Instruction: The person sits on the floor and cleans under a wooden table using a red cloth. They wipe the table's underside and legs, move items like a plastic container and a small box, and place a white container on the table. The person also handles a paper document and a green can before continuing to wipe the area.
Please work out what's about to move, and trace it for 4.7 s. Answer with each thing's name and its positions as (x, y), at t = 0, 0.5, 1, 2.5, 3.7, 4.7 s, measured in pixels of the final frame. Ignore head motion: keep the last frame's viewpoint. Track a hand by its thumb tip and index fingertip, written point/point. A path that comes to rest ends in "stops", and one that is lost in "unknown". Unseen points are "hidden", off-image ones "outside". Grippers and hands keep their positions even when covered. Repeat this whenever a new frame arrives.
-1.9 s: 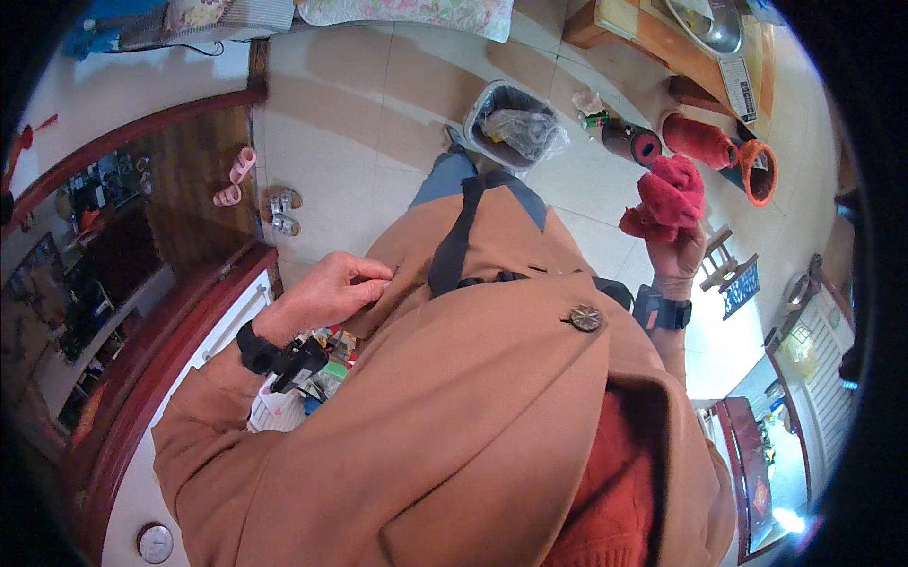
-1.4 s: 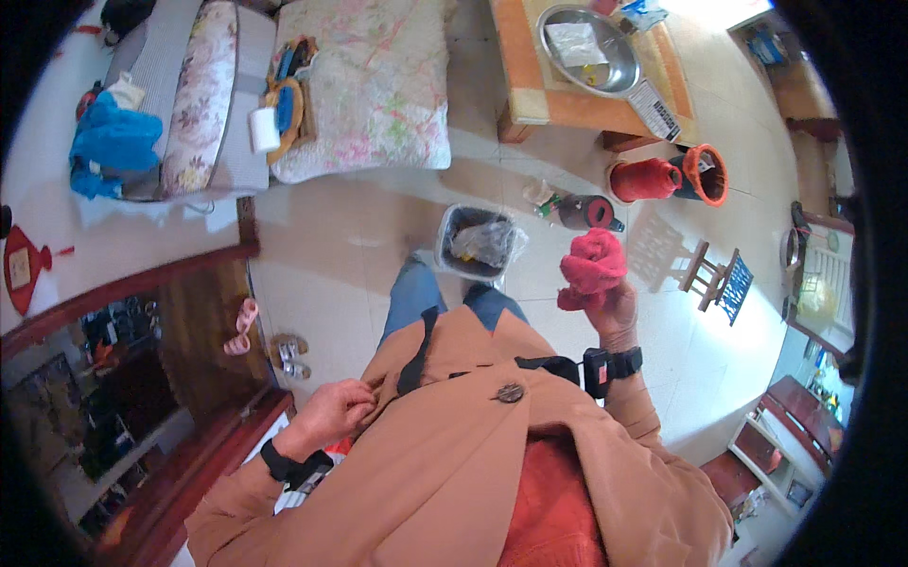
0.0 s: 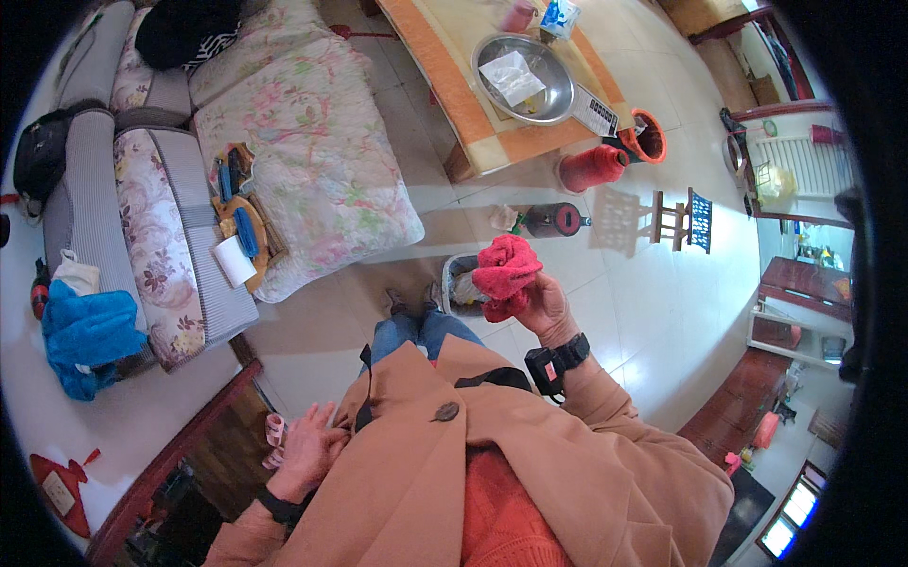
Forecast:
red cloth: (505, 274) (496, 252) (430, 218) (502, 140) (448, 102) (437, 127)
left hand: (342, 443)/(344, 439) (330, 425)/(326, 425) (273, 408)/(270, 407) (324, 186)/(320, 181) (305, 98)/(292, 86) unknown
right hand: (527, 265)/(506, 254) (516, 242)/(495, 234) (447, 206)/(429, 199) (516, 127)/(501, 129) (456, 93)/(449, 101) (444, 118)/(444, 122)

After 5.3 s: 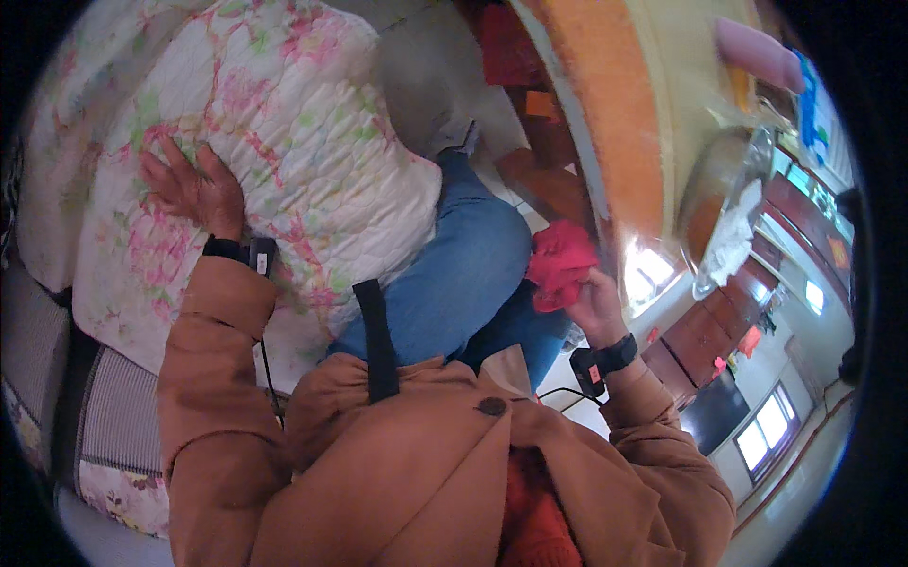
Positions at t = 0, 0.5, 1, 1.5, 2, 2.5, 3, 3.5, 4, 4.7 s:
red cloth: (560, 264) (576, 263) (592, 279) (591, 277) (576, 273) (534, 248) (501, 221) (514, 215) (546, 212) outside
left hand: (209, 142)/(167, 132) (203, 150)/(162, 136) (204, 146)/(166, 133) (205, 144)/(164, 132) (220, 155)/(174, 144) (218, 166)/(175, 154) (227, 176)/(182, 154) unknown
right hand: (580, 269)/(563, 243) (592, 272)/(575, 259) (607, 282)/(585, 272) (606, 281)/(586, 270) (596, 282)/(574, 263) (552, 254)/(531, 234) (524, 230)/(510, 213) (528, 226)/(518, 202) (539, 202)/(543, 193) outside

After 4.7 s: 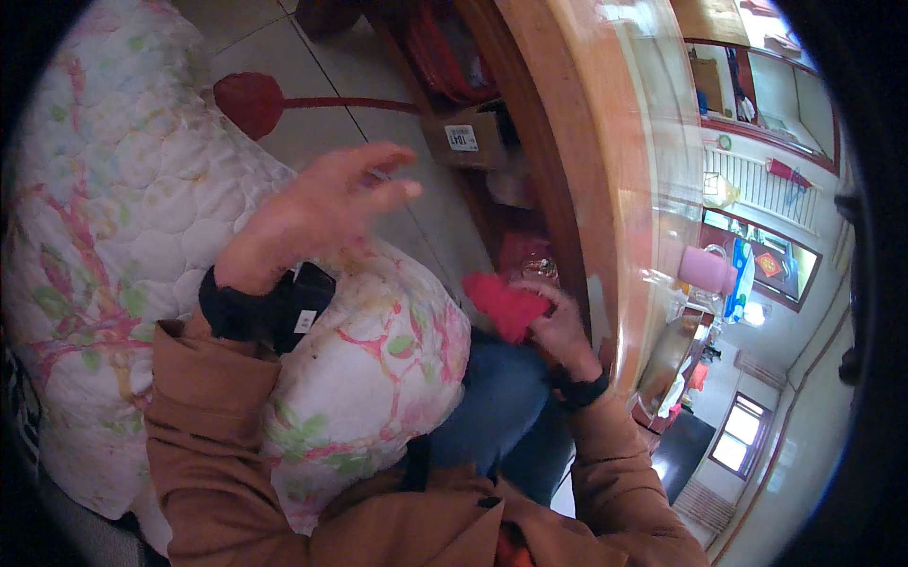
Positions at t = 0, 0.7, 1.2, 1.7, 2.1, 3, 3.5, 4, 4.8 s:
red cloth: (505, 303) (337, 119) (332, 111) (332, 113) (322, 113) (303, 116) (291, 112) (293, 110) (302, 139)
small open cardboard box: (468, 136) (468, 136) (471, 138) (468, 157) (476, 193) (401, 204) (409, 203) (394, 193) (377, 203)
left hand: (411, 193)/(401, 165) (327, 93)/(322, 82) (324, 93)/(324, 89) (319, 95)/(324, 87) (304, 97)/(310, 78) (285, 90)/(285, 81) (270, 90)/(270, 78) (270, 93)/(269, 78) (240, 114)/(246, 96)
right hand: (525, 310)/(514, 277) (530, 183)/(503, 189) (520, 155)/(497, 152) (496, 201)/(476, 193) (485, 261)/(475, 254) (428, 256)/(423, 248) (431, 252)/(422, 240) (418, 255)/(413, 244) (519, 193)/(545, 189)

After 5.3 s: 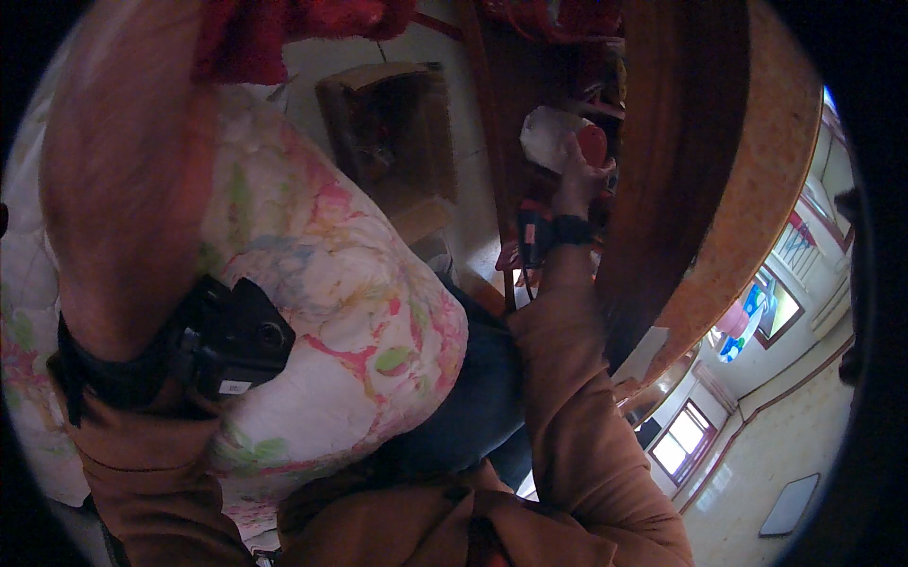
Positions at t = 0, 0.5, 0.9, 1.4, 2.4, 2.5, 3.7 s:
red cloth: (284, 28) (295, 12) outside (281, 8) (493, 78) (500, 82) (548, 93)
clear plastic jar with red lid: (562, 142) (541, 149) (455, 171) (414, 168) hidden hidden (342, 67)
right hand: (569, 129)/(576, 147) (561, 166)/(584, 159) (483, 222)/(535, 169) (396, 216)/(450, 144) (514, 123)/(515, 56) (525, 129)/(524, 65) (545, 81)/(555, 73)

